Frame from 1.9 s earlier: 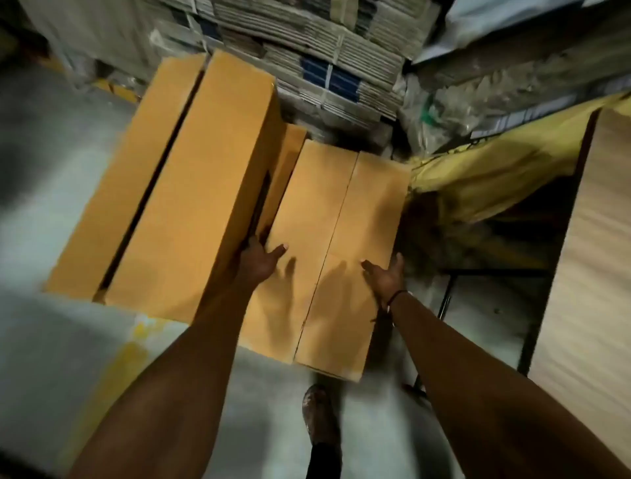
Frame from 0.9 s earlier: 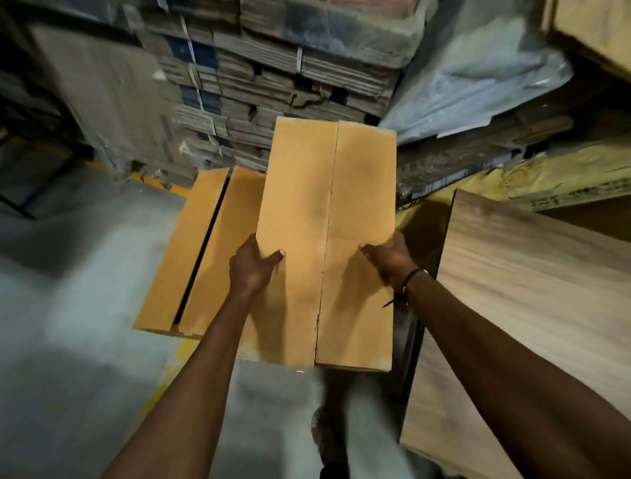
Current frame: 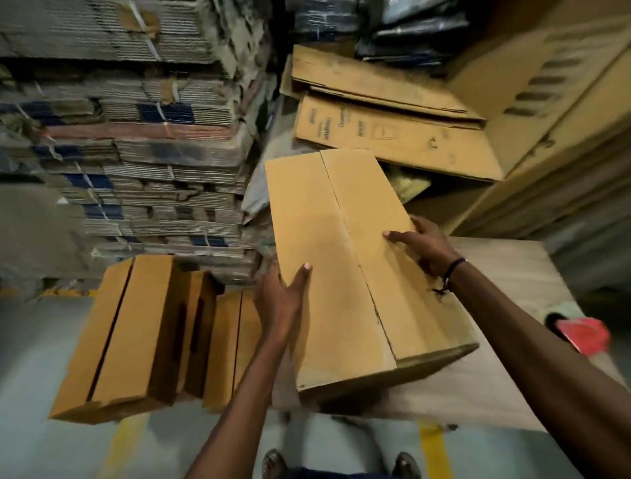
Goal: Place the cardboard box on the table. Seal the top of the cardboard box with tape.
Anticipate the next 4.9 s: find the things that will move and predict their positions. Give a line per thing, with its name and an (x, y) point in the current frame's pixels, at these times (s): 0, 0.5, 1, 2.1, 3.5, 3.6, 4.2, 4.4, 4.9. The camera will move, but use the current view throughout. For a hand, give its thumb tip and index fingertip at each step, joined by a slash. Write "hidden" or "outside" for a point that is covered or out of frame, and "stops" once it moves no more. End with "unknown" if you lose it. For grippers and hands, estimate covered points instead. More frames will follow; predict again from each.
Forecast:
brown cardboard box: (355, 267) (450, 282) (456, 283) (461, 275) (468, 271) stops
red and black tape dispenser: (577, 334) (577, 334) (577, 334) (577, 334) (562, 332) (562, 329) outside outside (609, 218)
left hand: (305, 259)/(287, 254) (447, 307)/(407, 306) (417, 242)/(398, 229) (401, 259)/(372, 243) (614, 302)/(615, 304) (612, 300)/(615, 303) (615, 296)/(622, 300) (609, 275)/(613, 281) (541, 243)/(550, 238)
right hand: (385, 234)/(402, 219) (475, 252)/(484, 237) (499, 279)/(513, 266) (519, 261)/(525, 237) (586, 362)/(581, 365) (586, 355)/(581, 363) outside outside outside/(625, 254)

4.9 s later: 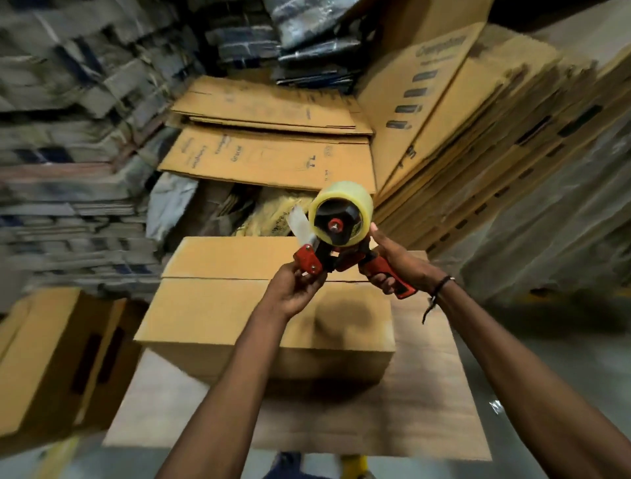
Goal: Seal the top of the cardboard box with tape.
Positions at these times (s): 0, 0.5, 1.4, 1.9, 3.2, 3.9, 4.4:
red and black tape dispenser: (341, 237) (154, 246) (122, 243) (127, 250) (136, 258) (215, 263) (238, 266)
left hand: (309, 264)/(321, 257) (178, 279)/(203, 284) (137, 267)/(133, 269) (148, 270)/(139, 271) (169, 284)/(174, 283) (210, 287)/(187, 269) (240, 303)/(219, 278)
right hand: (371, 225)/(368, 270) (235, 230)/(244, 271) (221, 238)/(229, 268) (218, 245)/(231, 274) (214, 252)/(240, 278) (279, 255)/(297, 283) (283, 257)/(300, 282)

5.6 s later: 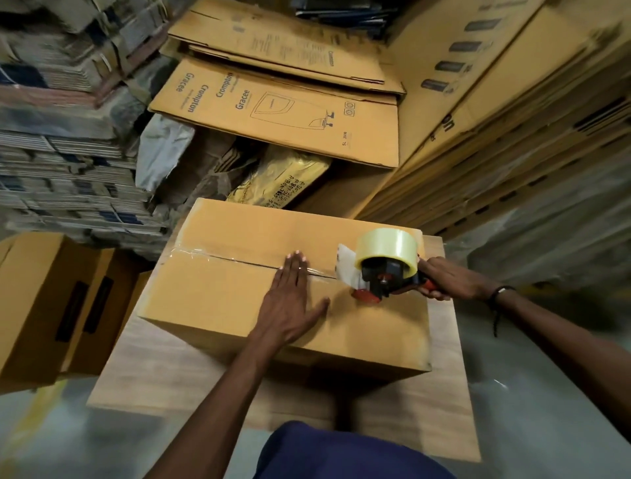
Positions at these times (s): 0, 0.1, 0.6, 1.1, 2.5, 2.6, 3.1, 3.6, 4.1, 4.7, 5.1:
red and black tape dispenser: (385, 269) (385, 269) (423, 272) (429, 273) (462, 285) (460, 286) (460, 287) (456, 284) (458, 283) (475, 293) (461, 326)
left hand: (328, 296)/(302, 255) (361, 306)/(339, 261) (375, 310)/(346, 266) (436, 326)/(401, 282) (444, 314)/(417, 271) (443, 309)/(416, 271) (467, 268)/(430, 287) (451, 258)/(433, 281) (446, 255)/(433, 280) (436, 265)/(436, 283) (430, 290)/(434, 287)
right hand: (413, 256)/(429, 293) (414, 258)/(427, 292) (452, 262)/(463, 290) (459, 260)/(474, 295) (502, 262)/(518, 302) (499, 265)/(520, 304) (493, 262)/(511, 297) (486, 261)/(503, 296) (487, 261)/(504, 301) (516, 300)/(507, 335) (468, 364)/(465, 371)

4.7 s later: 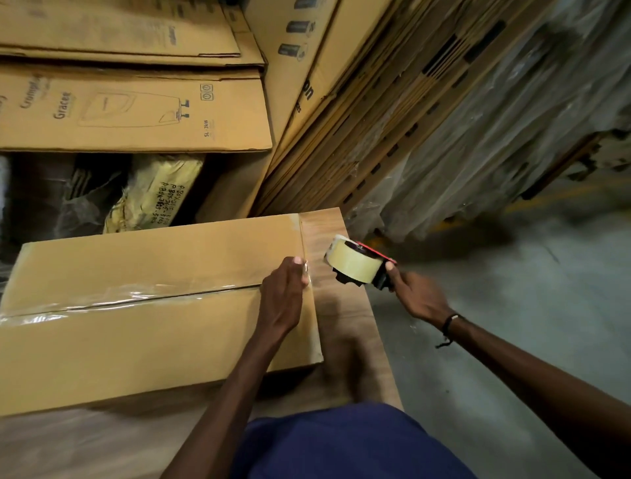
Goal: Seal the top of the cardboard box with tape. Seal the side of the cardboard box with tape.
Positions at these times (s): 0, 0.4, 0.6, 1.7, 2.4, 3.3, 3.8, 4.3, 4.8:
brown cardboard box: (158, 304) (158, 304) (158, 304) (158, 304) (158, 304) (162, 311) (159, 318) (182, 289) (166, 286)
red and black tape dispenser: (359, 264) (360, 295) (353, 309) (357, 323) stops
left hand: (295, 255)/(309, 270) (299, 282)/(307, 276) (294, 298)/(301, 285) (276, 307)/(283, 276) (242, 321)/(239, 277) (144, 368)/(114, 344) (118, 357)/(70, 353) (130, 287)/(110, 260) (175, 298)/(166, 270)
right hand: (390, 262)/(396, 294) (371, 331)/(373, 336) (357, 346)/(360, 352) (305, 271)/(319, 261) (263, 288)/(270, 259) (233, 252)/(234, 223) (230, 311)/(254, 278) (229, 337)/(263, 305) (273, 330)/(284, 314)

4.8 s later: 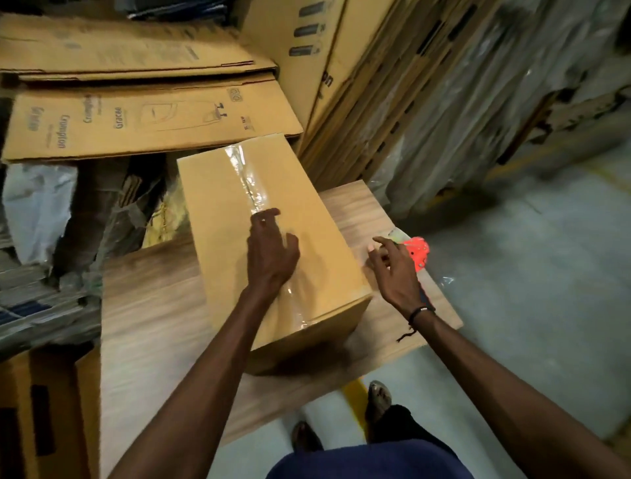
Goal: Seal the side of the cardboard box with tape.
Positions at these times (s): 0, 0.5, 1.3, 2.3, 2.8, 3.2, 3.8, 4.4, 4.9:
red and black tape dispenser: (414, 257) (404, 259) (411, 222) (278, 214) (270, 289) (287, 304) (284, 310) (277, 312) (346, 271)
left hand: (291, 234)/(278, 214) (397, 234)/(397, 235) (381, 247)/(380, 255) (271, 267)/(287, 256) (205, 340)/(220, 353) (209, 356)/(219, 363) (217, 352)/(224, 357) (231, 344)/(224, 352) (242, 341)/(219, 351)
right hand: (372, 248)/(373, 239) (408, 288)/(417, 286) (430, 220)/(437, 237) (321, 197)/(337, 224) (297, 258)/(314, 307) (312, 283)/(337, 316) (307, 285)/(337, 317) (305, 285)/(339, 316) (374, 256)/(391, 275)

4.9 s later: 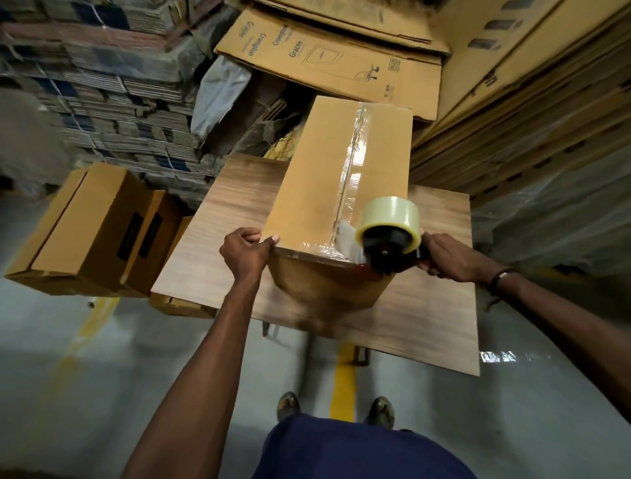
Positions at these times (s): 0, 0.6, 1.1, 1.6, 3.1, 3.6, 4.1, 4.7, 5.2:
red and black tape dispenser: (386, 239) (391, 242) (431, 255) (423, 246) (439, 267) (442, 271) stops
left hand: (278, 237)/(260, 235) (354, 256)/(329, 222) (364, 254)/(353, 237) (413, 209)/(403, 238) (401, 234)/(397, 253) (400, 239)/(400, 256) (385, 240)/(388, 248) (338, 239)/(340, 239) (325, 255)/(333, 250)
right hand: (415, 233)/(423, 263) (429, 232)/(436, 273) (469, 241)/(482, 282) (459, 231)/(475, 268) (444, 300)/(441, 309) (444, 282)/(447, 278) (413, 217)/(407, 217) (380, 222)/(381, 221) (341, 252)/(340, 248)

